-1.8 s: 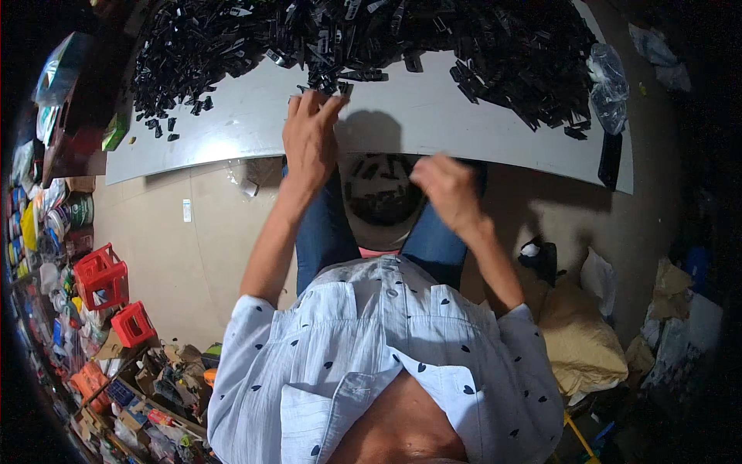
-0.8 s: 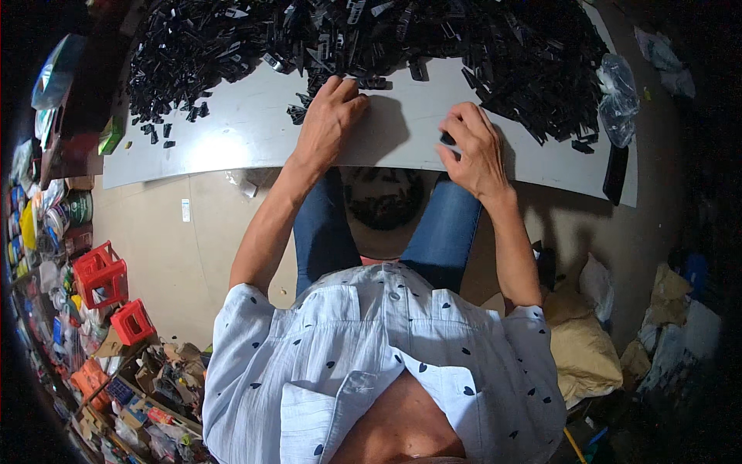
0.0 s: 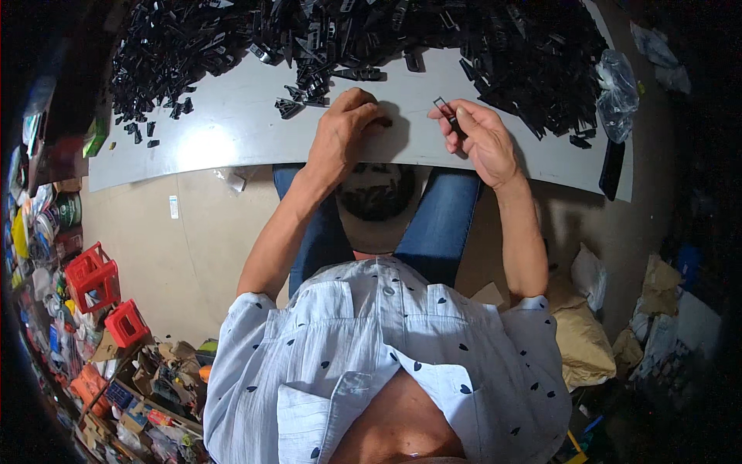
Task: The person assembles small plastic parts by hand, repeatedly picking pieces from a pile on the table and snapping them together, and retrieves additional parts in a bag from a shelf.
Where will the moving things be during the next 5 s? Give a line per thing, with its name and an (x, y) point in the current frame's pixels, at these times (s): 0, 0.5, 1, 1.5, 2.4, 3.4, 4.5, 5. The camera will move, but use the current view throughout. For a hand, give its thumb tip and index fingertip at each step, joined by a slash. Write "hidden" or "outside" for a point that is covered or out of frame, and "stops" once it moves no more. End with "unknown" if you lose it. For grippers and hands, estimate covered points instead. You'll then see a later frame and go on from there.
long black plastic clip piece: (450, 117) (439, 106) (408, 124) (399, 128) hidden (392, 131) hidden hidden
long black plastic clip piece: (362, 74) (362, 74) (362, 74) (362, 74) (362, 74) (362, 74) hidden (411, 97)
left hand: (378, 128)/(384, 111) (374, 130)/(378, 109) (377, 133)/(378, 115) (378, 134)/(381, 117) (369, 134)/(376, 128) (370, 132)/(371, 124) (332, 112)/(329, 97) (343, 122)/(348, 105)
right hand: (456, 110)/(440, 114) (438, 110)/(427, 115) (411, 132)/(425, 123) (407, 132)/(420, 123) (405, 142)/(412, 143) (409, 136)/(417, 132) (368, 80)/(371, 70) (410, 107)/(415, 87)

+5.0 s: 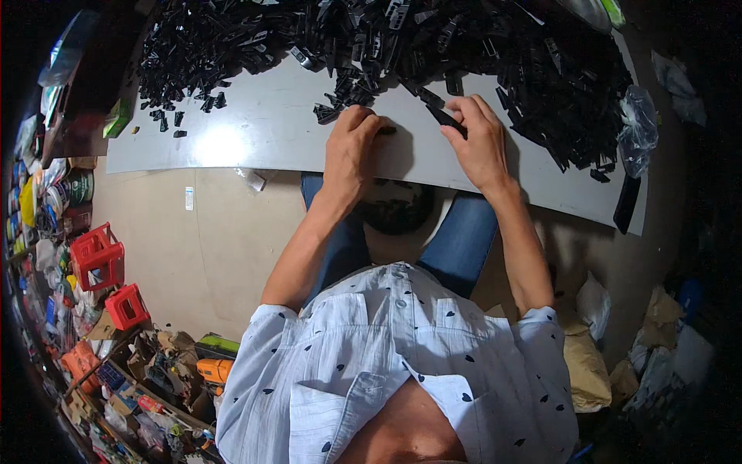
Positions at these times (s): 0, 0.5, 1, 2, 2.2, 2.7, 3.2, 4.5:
small black plastic clip piece: (385, 130) (390, 137) (389, 138) (396, 149) (398, 181) (403, 207) hidden hidden
long black plastic clip piece: (446, 119) (424, 132) (408, 139) (422, 147) (419, 180) (413, 210) hidden hidden
small black plastic clip piece: hidden hidden hidden (323, 113) (323, 113) (323, 113) (324, 116) (403, 147)
long black plastic clip piece: (427, 95) (427, 95) (427, 95) (427, 95) (427, 95) (427, 95) hidden (432, 148)
left hand: (378, 137)/(385, 121) (383, 144)/(384, 127) (385, 146)/(387, 128) (392, 160)/(381, 147) (409, 197)/(400, 180) (407, 213)/(410, 219) (330, 121)/(324, 114) (392, 156)/(397, 146)
right hand: (444, 128)/(451, 110) (425, 142)/(436, 131) (418, 146)/(430, 140) (433, 156)/(445, 146) (425, 188)/(439, 179) (417, 216)/(432, 211) (416, 121)/(428, 113) (432, 153)/(447, 147)

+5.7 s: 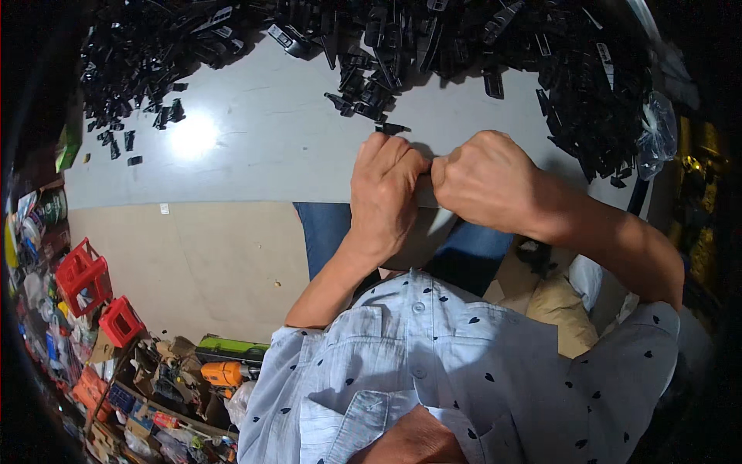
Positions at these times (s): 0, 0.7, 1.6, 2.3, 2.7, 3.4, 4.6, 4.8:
small black plastic clip piece: (393, 128) (393, 128) (393, 128) (433, 163) (438, 168) (434, 165) (423, 168) (420, 167)
long black plastic clip piece: (493, 82) (493, 82) (493, 82) (515, 126) (469, 157) (451, 169) hidden hidden
left hand: (413, 175)/(418, 168) (412, 167)/(412, 163) (386, 158)/(391, 138) (423, 164)/(424, 140) (417, 166)/(425, 146) (421, 168)/(431, 153) (410, 167)/(414, 164) (407, 167)/(413, 164)
right hand: (455, 181)/(462, 183) (447, 169)/(458, 167) (455, 200)/(476, 193) (511, 139)/(516, 128) (467, 161)/(477, 155) (460, 171)/(472, 166) (449, 183)/(455, 182) (450, 179)/(453, 173)

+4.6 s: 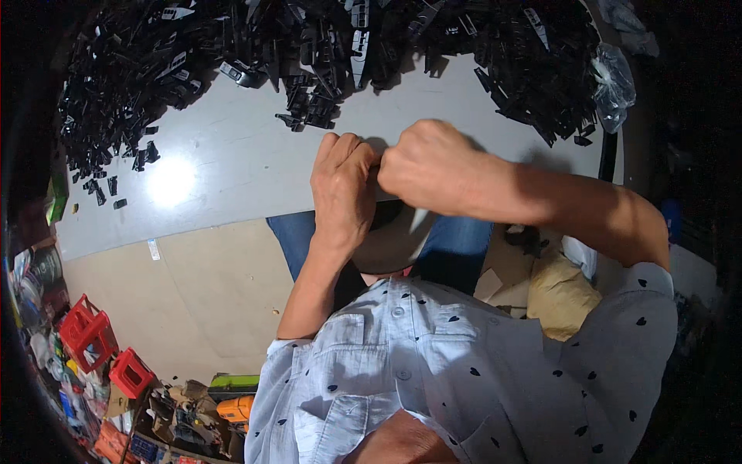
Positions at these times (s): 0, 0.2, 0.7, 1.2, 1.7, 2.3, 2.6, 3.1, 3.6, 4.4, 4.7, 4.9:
small black plastic clip piece: (376, 166) (372, 165) (402, 216) hidden hidden hidden hidden hidden hidden hidden hidden hidden
long black plastic clip piece: hidden hidden hidden hidden (454, 91) (395, 152) (380, 155) (374, 154) (376, 158) hidden hidden hidden
long black plastic clip piece: hidden hidden hidden hidden hidden hidden hidden hidden hidden (502, 96) (502, 96) (486, 86)
left hand: (366, 169)/(368, 165) (363, 170)/(366, 165) (409, 232)/(395, 211) (330, 183)/(333, 157) (356, 161)/(360, 139) (359, 166)/(359, 152) (360, 165)/(363, 151) (357, 161)/(360, 152) (361, 166)/(360, 162) (374, 208)/(381, 196) (346, 130)/(351, 116) (362, 143)/(366, 134)
right hand: (406, 176)/(411, 174) (406, 172)/(408, 166) (439, 210)/(460, 199) (417, 229)/(433, 217) (462, 96)/(472, 88) (402, 158)/(414, 147) (391, 154)/(399, 147) (398, 161)/(402, 159) (399, 166)/(407, 165) (411, 251)/(427, 234) (498, 88)/(493, 76) (487, 97)/(470, 80)

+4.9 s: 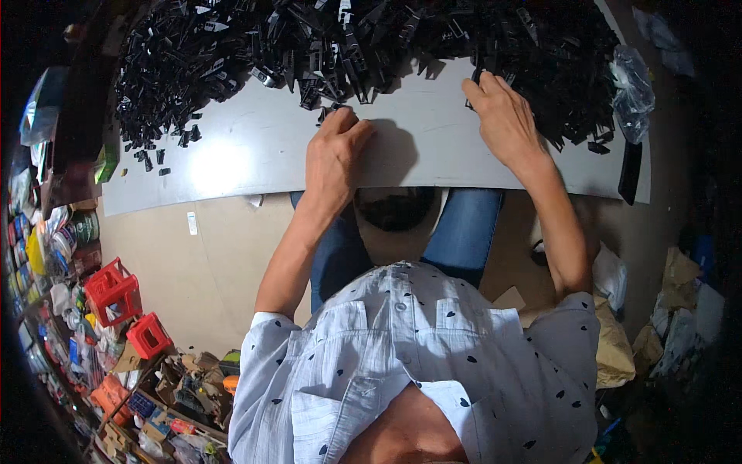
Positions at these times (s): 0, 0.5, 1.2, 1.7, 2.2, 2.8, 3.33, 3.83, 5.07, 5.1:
small black plastic clip piece: hidden (377, 140) (380, 144) (380, 155) (383, 149) (382, 198) (400, 228) hidden hidden hidden
long black plastic clip piece: (475, 84) (441, 122) (396, 145) (380, 151) (386, 148) (413, 190) (409, 233) hidden hidden hidden
small black plastic clip piece: hidden (344, 111) (344, 111) (344, 111) (344, 111) (344, 111) (344, 111) (349, 112) (389, 142) (389, 141)
long black plastic clip piece: hidden hidden (493, 92) (493, 92) (493, 92) (493, 92) (493, 92) (491, 98) (405, 145) (403, 144)
left hand: (366, 136)/(370, 128) (366, 147)/(377, 129) (375, 151)/(374, 139) (379, 159)/(378, 149) (375, 154)/(374, 147) (383, 211)/(401, 179) (409, 234)/(396, 227) (337, 115)/(340, 103) (389, 150)/(391, 141) (387, 149)/(390, 139)
right hand: (490, 99)/(473, 83) (443, 125)/(442, 110) (413, 146)/(419, 137) (416, 165)/(426, 166) (421, 154)/(423, 145) (432, 196)/(446, 182) (420, 230)/(426, 227) (511, 99)/(499, 88) (430, 147)/(432, 142) (430, 150)/(433, 145)

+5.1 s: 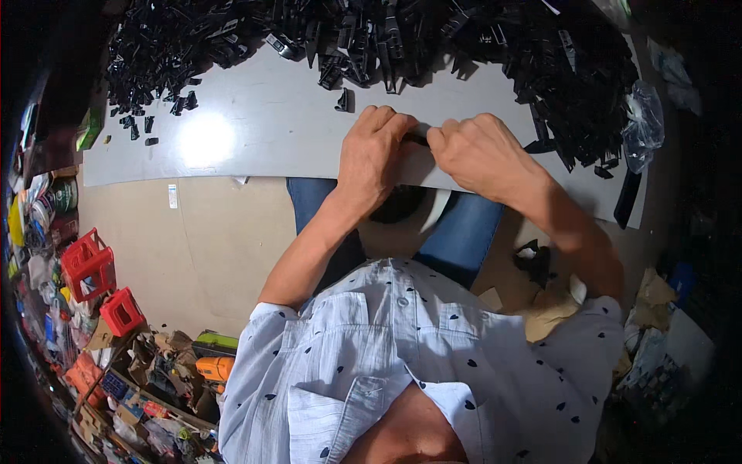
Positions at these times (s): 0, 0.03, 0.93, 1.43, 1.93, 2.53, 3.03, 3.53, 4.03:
long black plastic clip piece: (424, 142) (422, 141) (448, 146) (427, 232) hidden hidden hidden hidden hidden
small black plastic clip piece: (344, 101) (344, 101) (344, 101) (344, 101) (344, 101) (385, 120) (416, 136) stops
long black plastic clip piece: hidden hidden hidden hidden hidden hidden (473, 132) (470, 141) (438, 143)
left hand: (407, 144)/(412, 135) (406, 143)/(411, 134) (415, 166)/(403, 150) (428, 233)/(411, 228) (326, 109)/(321, 99) (373, 108)/(370, 101) (405, 138)/(413, 125) (394, 149)/(400, 121) (400, 146)/(406, 129)
right hand: (449, 148)/(452, 143) (449, 150)/(452, 146) (458, 161)/(472, 148) (425, 236)/(441, 232) (515, 170)/(512, 161) (512, 142)/(513, 143) (472, 136)/(463, 129) (464, 157)/(461, 137) (440, 150)/(456, 140)

